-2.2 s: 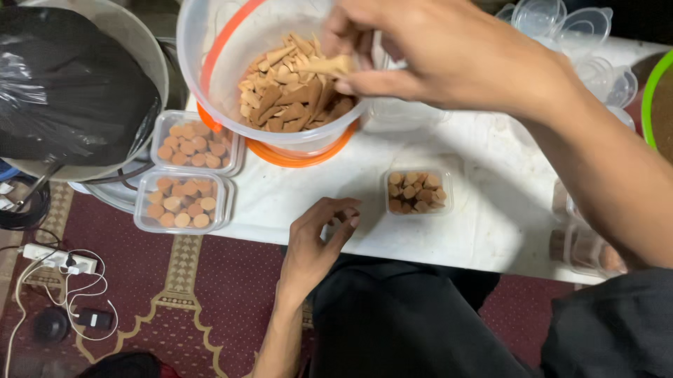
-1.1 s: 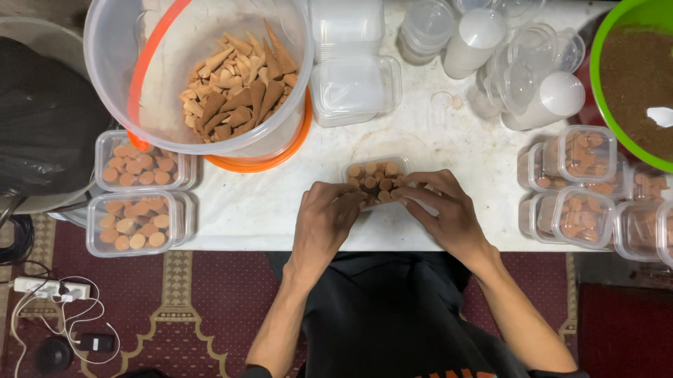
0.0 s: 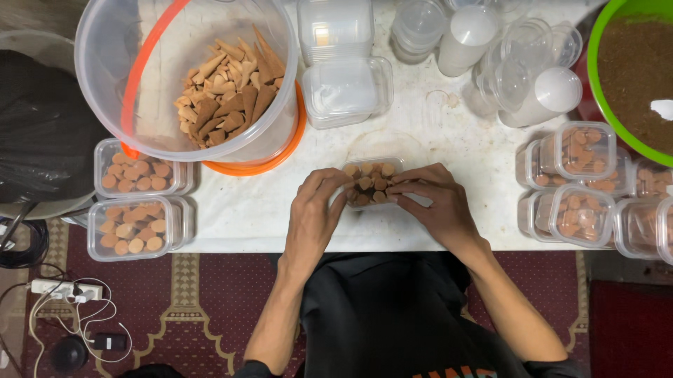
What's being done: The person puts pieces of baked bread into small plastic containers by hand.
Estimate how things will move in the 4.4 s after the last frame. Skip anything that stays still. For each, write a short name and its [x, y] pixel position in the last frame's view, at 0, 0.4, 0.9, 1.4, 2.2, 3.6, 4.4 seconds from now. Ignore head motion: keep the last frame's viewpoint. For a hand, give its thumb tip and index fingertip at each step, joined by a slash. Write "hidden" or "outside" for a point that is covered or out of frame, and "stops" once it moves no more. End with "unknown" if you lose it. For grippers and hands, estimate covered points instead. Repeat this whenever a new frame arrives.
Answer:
clear rectangular plastic lid: [341, 88] [341, 88] [341, 88] [341, 88] [341, 88] [340, 93] [374, 183]
left hand: [349, 192]/[353, 181] [362, 201]/[362, 192] [373, 206]/[364, 185] [354, 190]/[363, 181] [358, 187]/[363, 185] [331, 183]/[333, 173] [350, 189]/[341, 165]
right hand: [395, 193]/[390, 190] [385, 195]/[385, 193] [385, 195]/[381, 184] [397, 189]/[389, 180] [383, 195]/[379, 184] [377, 85]/[383, 89] [411, 189]/[414, 174]

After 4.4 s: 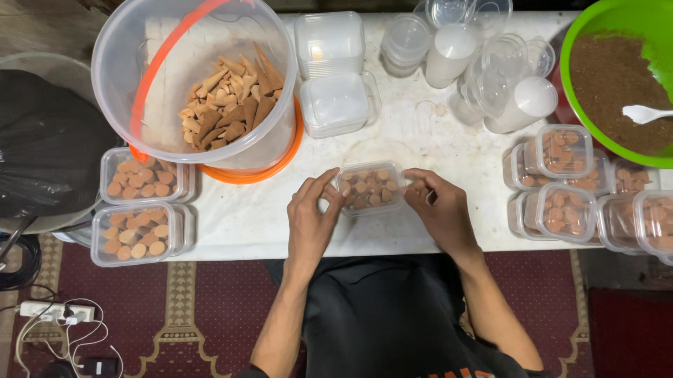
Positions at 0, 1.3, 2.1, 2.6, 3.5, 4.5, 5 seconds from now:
left hand: [347, 192]/[337, 170] [341, 181]/[344, 166] [358, 159]/[347, 173] [345, 161]/[342, 181] [342, 176]/[344, 197] [352, 196]/[345, 202] [368, 199]/[340, 156]
right hand: [404, 191]/[407, 178] [399, 185]/[386, 159] [375, 157]/[391, 161] [401, 165]/[409, 181] [409, 181]/[406, 199] [403, 195]/[405, 210] [379, 204]/[402, 161]

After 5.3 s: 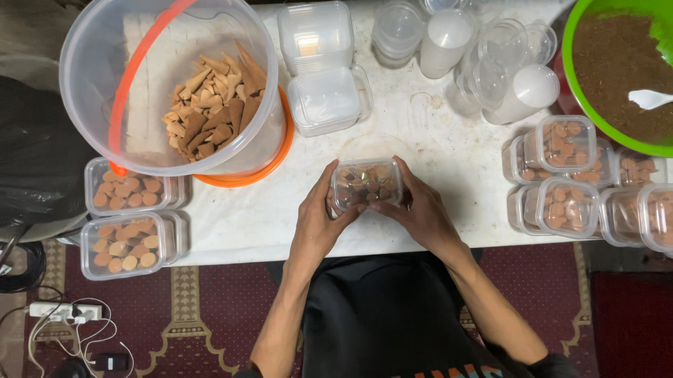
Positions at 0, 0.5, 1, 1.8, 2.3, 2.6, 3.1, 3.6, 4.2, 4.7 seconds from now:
clear plastic container of bread cones: [366, 186] [366, 186] [367, 186] [367, 184] [363, 188] [363, 189] [362, 192] [341, 204] [184, 239] [100, 250]
clear rectangular plastic lid: [366, 183] [366, 183] [367, 184] [367, 180] [363, 185] [363, 186] [362, 189] [340, 202] [183, 236] [97, 248]
left hand: [368, 209]/[336, 161] [368, 209]/[337, 160] [338, 196]/[335, 163] [348, 158]/[339, 162] [359, 196]/[336, 165] [358, 193]/[336, 167] [344, 220]/[323, 172] [320, 230]/[301, 187] [171, 276]/[123, 256] [94, 277]/[43, 261]
right hand: [372, 207]/[396, 159] [374, 207]/[394, 154] [404, 195]/[397, 165] [369, 158]/[396, 169] [385, 192]/[394, 165] [377, 195]/[385, 165] [368, 214]/[380, 157] [352, 228]/[357, 174] [232, 263]/[217, 188] [149, 267]/[125, 205]

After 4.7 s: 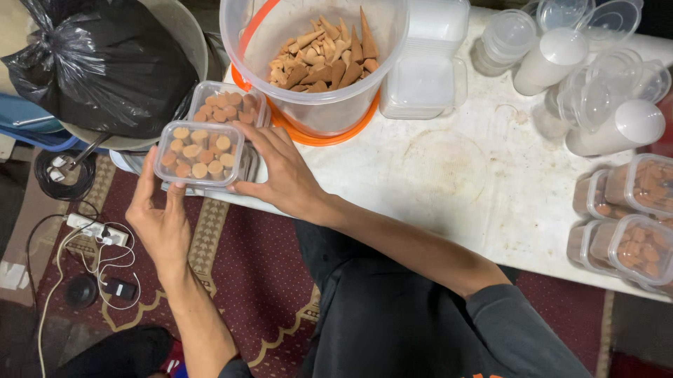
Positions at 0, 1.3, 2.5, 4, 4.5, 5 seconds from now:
clear rectangular plastic container: [433, 19] [433, 19] [433, 19] [445, 18] [442, 19] [448, 18]
left hand: [187, 177]/[153, 150] [358, 185]/[361, 181] [457, 51]/[419, 16] [461, 41]/[422, 16] [443, 37]/[412, 17] [426, 57]/[403, 21]
right hand: [232, 185]/[235, 121] [481, 86]/[481, 88] [467, 31]/[470, 43] [473, 40]/[467, 52] [477, 42]/[477, 46] [484, 34]/[489, 39]

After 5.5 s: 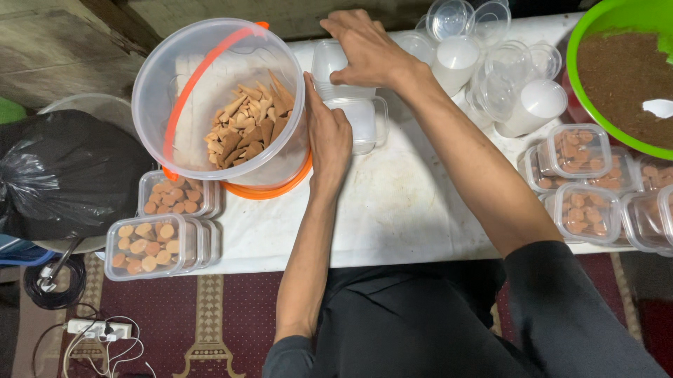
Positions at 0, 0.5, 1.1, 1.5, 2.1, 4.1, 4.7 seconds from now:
clear rectangular plastic container: [343, 66] [343, 67] [354, 49] [390, 139] [385, 194] [364, 206] [364, 206]
left hand: [329, 113]/[305, 75] [332, 118]/[306, 77] [334, 105]/[312, 70] [348, 129]/[361, 134] [355, 190]/[351, 197] [196, 87]/[202, 80] [229, 117]/[219, 126]
right hand: [334, 81]/[323, 21] [333, 91]/[315, 40] [351, 70]/[329, 20] [388, 164]/[367, 111] [414, 177]/[412, 177] [248, 95]/[239, 87] [259, 87]/[258, 90]

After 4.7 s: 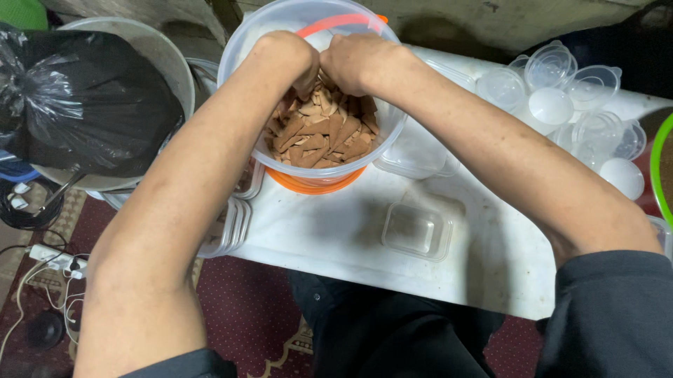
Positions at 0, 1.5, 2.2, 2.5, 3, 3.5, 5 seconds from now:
tan baked bread cone: hidden [269, 73] [357, 163] [406, 233] [403, 214] [407, 218] [396, 222]
tan baked bread cone: hidden hidden [434, 181] [438, 236] [416, 223] [416, 221] [409, 226]
left hand: [301, 98]/[287, 104] [246, 85]/[246, 84] [352, 169]/[362, 163] [401, 238]/[410, 229] [397, 213]/[398, 210] [394, 213]/[397, 210] [286, 76]/[296, 62]
right hand: [343, 76]/[337, 77] [317, 111]/[314, 115] [437, 152]/[434, 156] [437, 232]/[437, 232] [417, 217]/[415, 215] [418, 217]/[417, 211] [366, 87]/[349, 75]

